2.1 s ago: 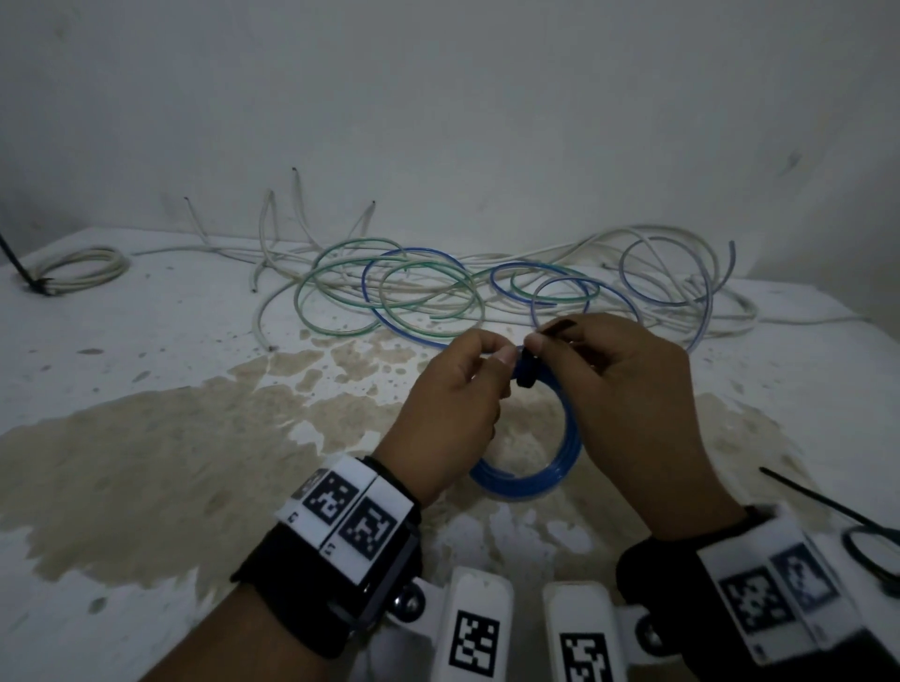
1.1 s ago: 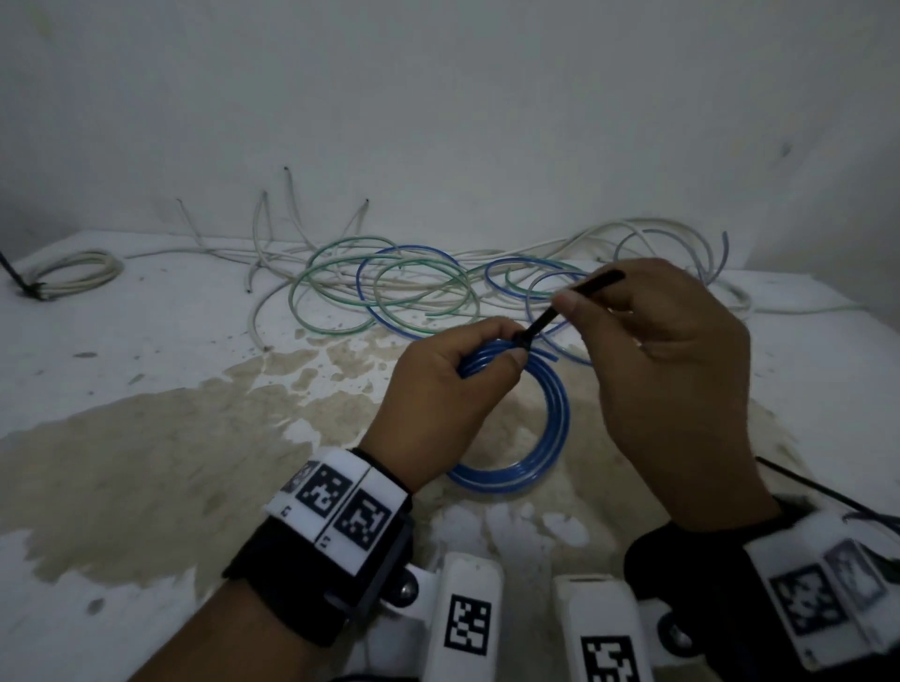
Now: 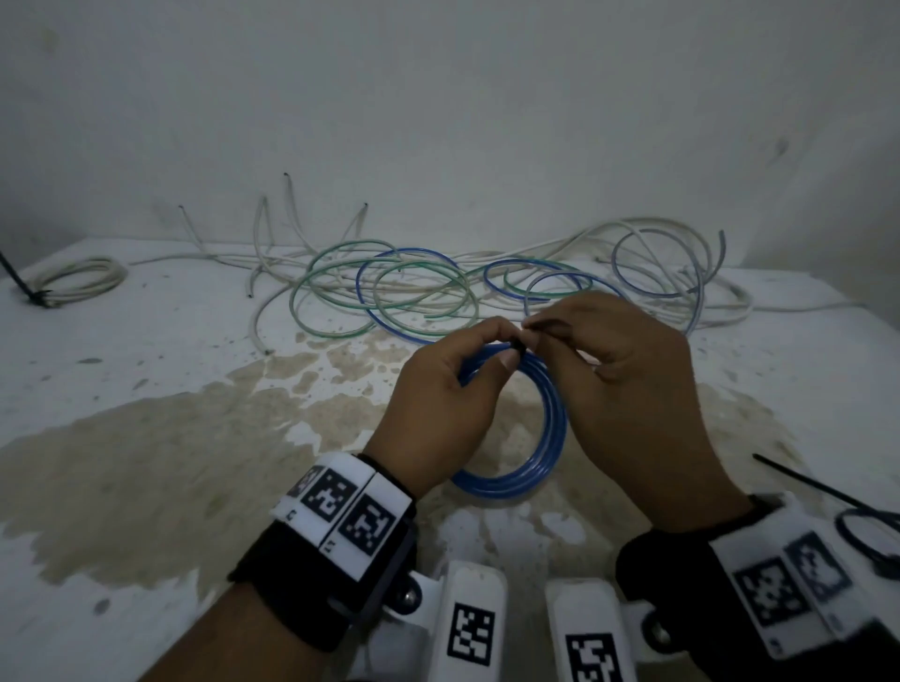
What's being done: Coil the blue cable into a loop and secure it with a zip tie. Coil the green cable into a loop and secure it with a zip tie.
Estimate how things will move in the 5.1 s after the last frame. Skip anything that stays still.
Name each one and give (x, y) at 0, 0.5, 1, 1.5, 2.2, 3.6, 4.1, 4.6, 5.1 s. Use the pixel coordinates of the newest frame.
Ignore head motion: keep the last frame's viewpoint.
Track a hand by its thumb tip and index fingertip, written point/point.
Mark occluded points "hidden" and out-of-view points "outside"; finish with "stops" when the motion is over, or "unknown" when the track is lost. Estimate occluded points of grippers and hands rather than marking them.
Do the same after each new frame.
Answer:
coiled blue cable: (506, 425) (502, 390) (497, 419) (190, 306) (28, 278) (29, 286) stops
black zip tie: (534, 335) (465, 299) (422, 353) (100, 307) outside outside stops
green cable: (390, 293) (390, 293) (390, 293) (390, 293) (390, 293) (390, 293) (390, 293) (403, 292) (422, 253)
left hand: (509, 351)/(535, 344) (460, 324)/(476, 313) (406, 360)/(442, 364) (98, 317)/(114, 316) outside/(4, 300) outside (238, 281)/(238, 301) (395, 289)/(369, 316) (363, 197)/(370, 196)
right hand: (534, 328)/(519, 328) (522, 334)/(509, 334) (472, 340)/(458, 361) (273, 254)/(270, 281) (259, 314)/(243, 326) (267, 312)/(252, 321) (358, 312)/(363, 336) (470, 351)/(475, 337) (481, 327)/(495, 304)

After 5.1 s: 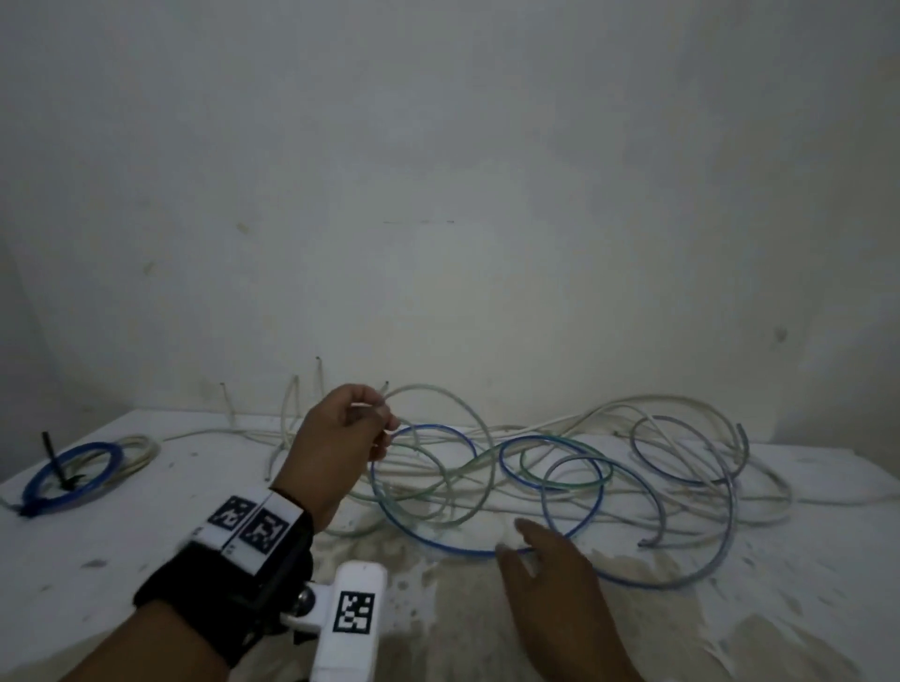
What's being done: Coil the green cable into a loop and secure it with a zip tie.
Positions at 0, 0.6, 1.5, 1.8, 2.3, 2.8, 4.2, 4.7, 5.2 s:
green cable: (433, 457) (404, 434) (460, 572) (477, 588) (462, 593) (454, 604) (521, 425) (492, 401) (506, 420)
left hand: (379, 410)/(385, 413) (307, 355)/(313, 389) (370, 447)/(392, 449) (432, 510)/(412, 530) (452, 517)/(433, 535) (444, 511)/(437, 519) (413, 512)/(420, 494) (381, 521)/(429, 541) (397, 587)/(401, 572)
right hand: (493, 539)/(509, 506) (482, 528)/(509, 574) (520, 515)/(509, 512) (497, 526)/(488, 527) (472, 524)/(453, 550) (455, 528)/(421, 547) (654, 375)/(652, 363) (692, 321)/(691, 301) (617, 366)/(617, 368)

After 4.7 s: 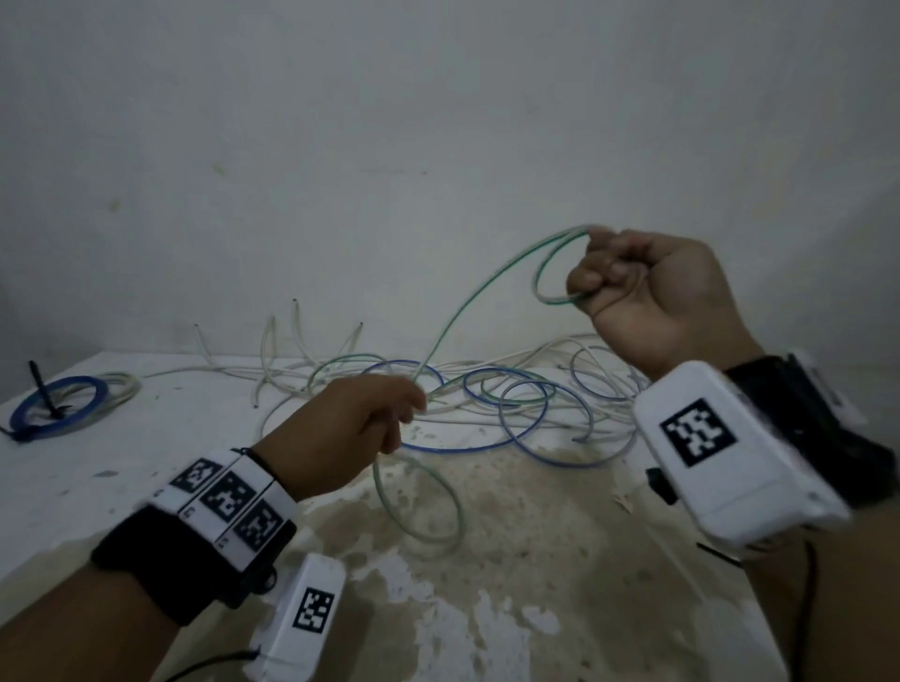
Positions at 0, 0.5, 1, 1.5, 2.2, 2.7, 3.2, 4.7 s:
green cable: (471, 309) (480, 326) (421, 411) (443, 411) (440, 410) (416, 428) (431, 448) (380, 390)
left hand: (385, 403)/(424, 412) (405, 436)/(401, 439) (337, 307)/(361, 323) (429, 382)/(440, 394) (449, 368)/(456, 369) (416, 348)/(411, 364) (415, 351)/(375, 381) (344, 349)/(355, 365)
right hand: (612, 245)/(612, 231) (562, 286)/(562, 284) (507, 371)/(503, 380) (488, 368)/(488, 370) (434, 407)/(417, 410) (434, 408)/(403, 423) (445, 410)/(450, 443) (457, 412)/(468, 435)

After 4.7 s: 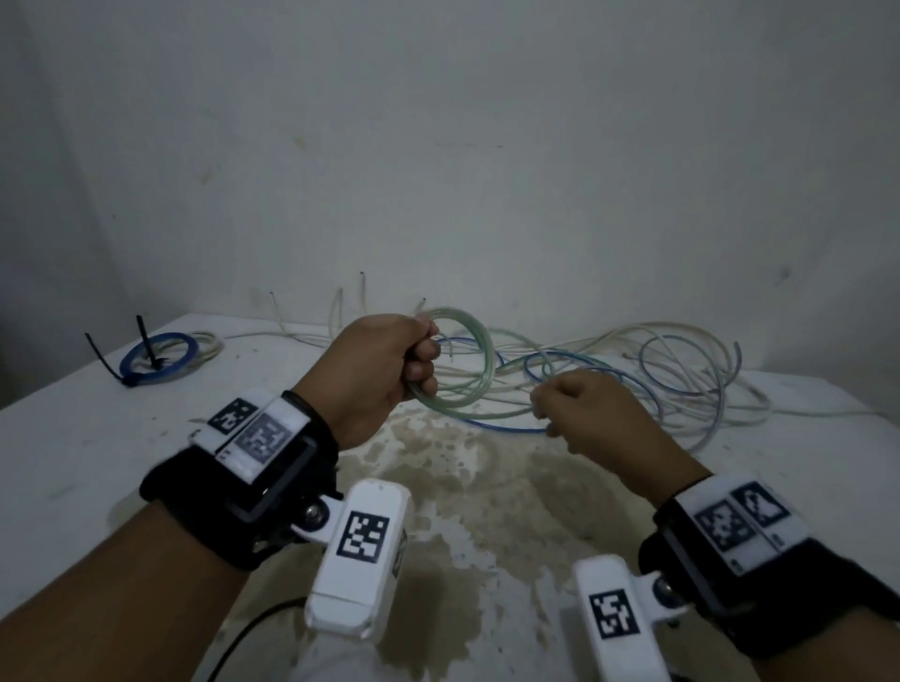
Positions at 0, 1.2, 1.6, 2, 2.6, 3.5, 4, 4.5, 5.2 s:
green cable: (457, 360) (501, 397) (465, 374) (447, 379) (463, 386) (529, 432) (548, 428) (580, 421) (599, 429)
left hand: (426, 317)/(438, 332) (506, 431)/(507, 441) (491, 390)/(491, 401) (446, 338)/(464, 359) (452, 340)/(469, 354) (492, 365)/(491, 391) (513, 369)/(531, 401) (560, 441)/(565, 426) (581, 448)/(586, 441)
right hand: (531, 389)/(539, 413) (534, 332)/(520, 334) (505, 366)/(478, 360) (469, 401)/(469, 423) (486, 412)/(476, 398) (554, 389)/(550, 422) (581, 378)/(555, 372) (616, 375)/(594, 371) (636, 383)/(614, 381)

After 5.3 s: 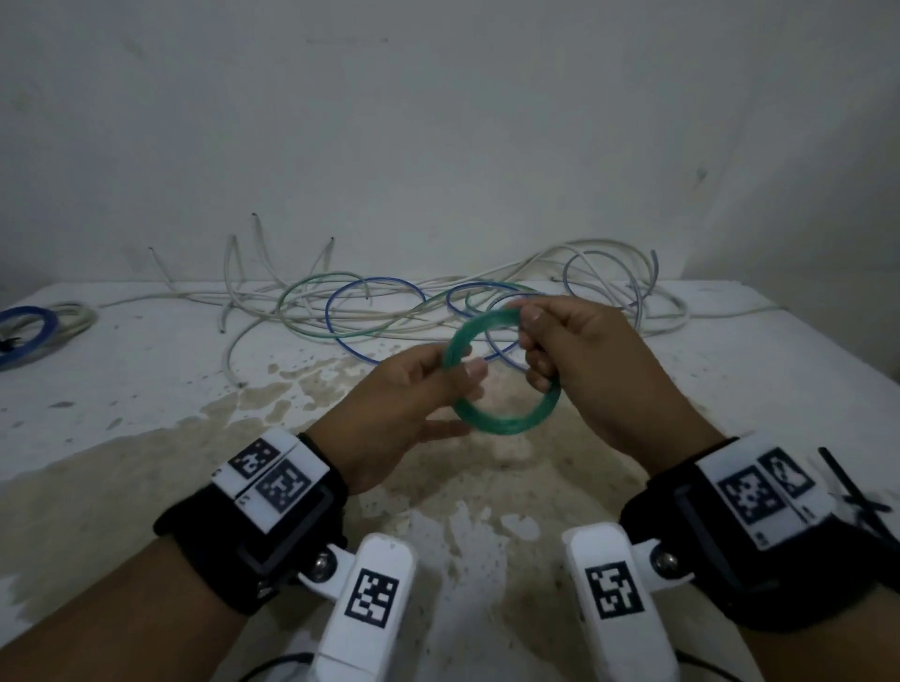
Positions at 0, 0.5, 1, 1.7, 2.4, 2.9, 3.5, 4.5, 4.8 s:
green cable: (502, 371) (554, 453) (569, 469) (528, 456) (469, 404) (460, 409) (443, 425) (454, 441) (455, 443)
white zip tie: hidden hidden (665, 460) (674, 511) (509, 389) (463, 353) (420, 363) (449, 367) (449, 368)
left hand: (478, 365)/(485, 354) (536, 376)/(550, 398) (531, 411)/(557, 413) (485, 391)/(506, 404) (432, 366)/(439, 372) (429, 365)/(448, 365) (420, 370)/(417, 329) (441, 377)/(464, 384) (443, 377)/(465, 396)
right hand: (524, 309)/(499, 314) (555, 374)/(559, 396) (813, 457)/(807, 469) (666, 493)/(666, 492) (527, 364)/(523, 382) (460, 359)/(462, 368) (453, 363)/(449, 335) (467, 351)/(455, 338) (468, 353)/(456, 353)

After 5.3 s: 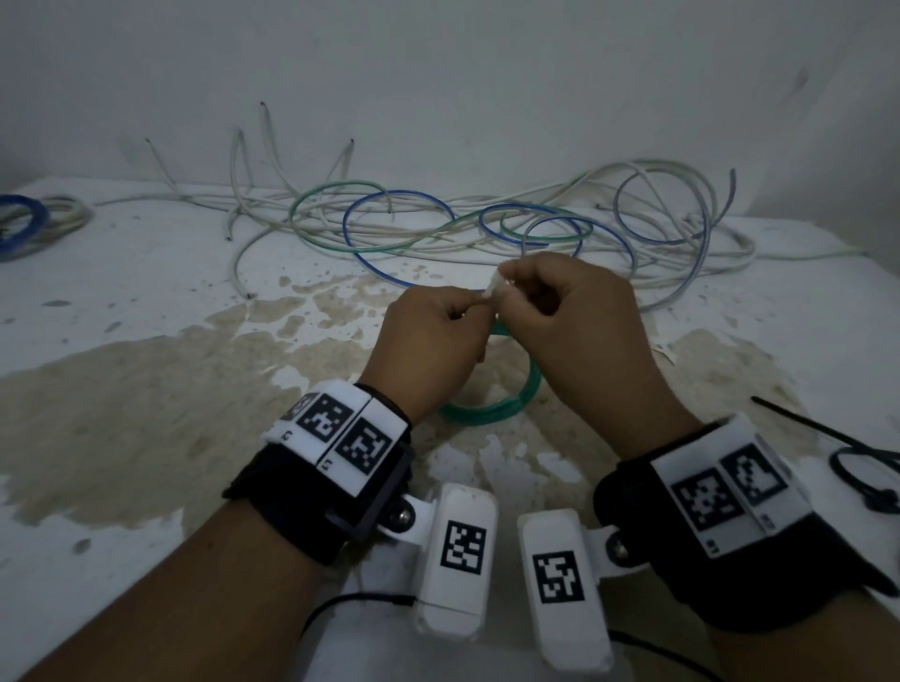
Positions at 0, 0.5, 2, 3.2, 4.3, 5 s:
green cable: (491, 374) (505, 369) (505, 364) (508, 368) (514, 376) (521, 375)
white zip tie: (495, 287) (511, 286) (521, 292) (534, 277) (529, 288) (531, 296)
left hand: (484, 297)/(499, 331) (500, 296)/(478, 346) (513, 298)/(528, 317) (529, 286)/(541, 271) (524, 292)/(531, 279) (505, 308)/(508, 317)
right hand: (503, 282)/(494, 279) (524, 263)/(519, 256) (526, 272)/(525, 290) (527, 268)/(521, 282) (524, 275)/(526, 297) (531, 285)/(533, 305)

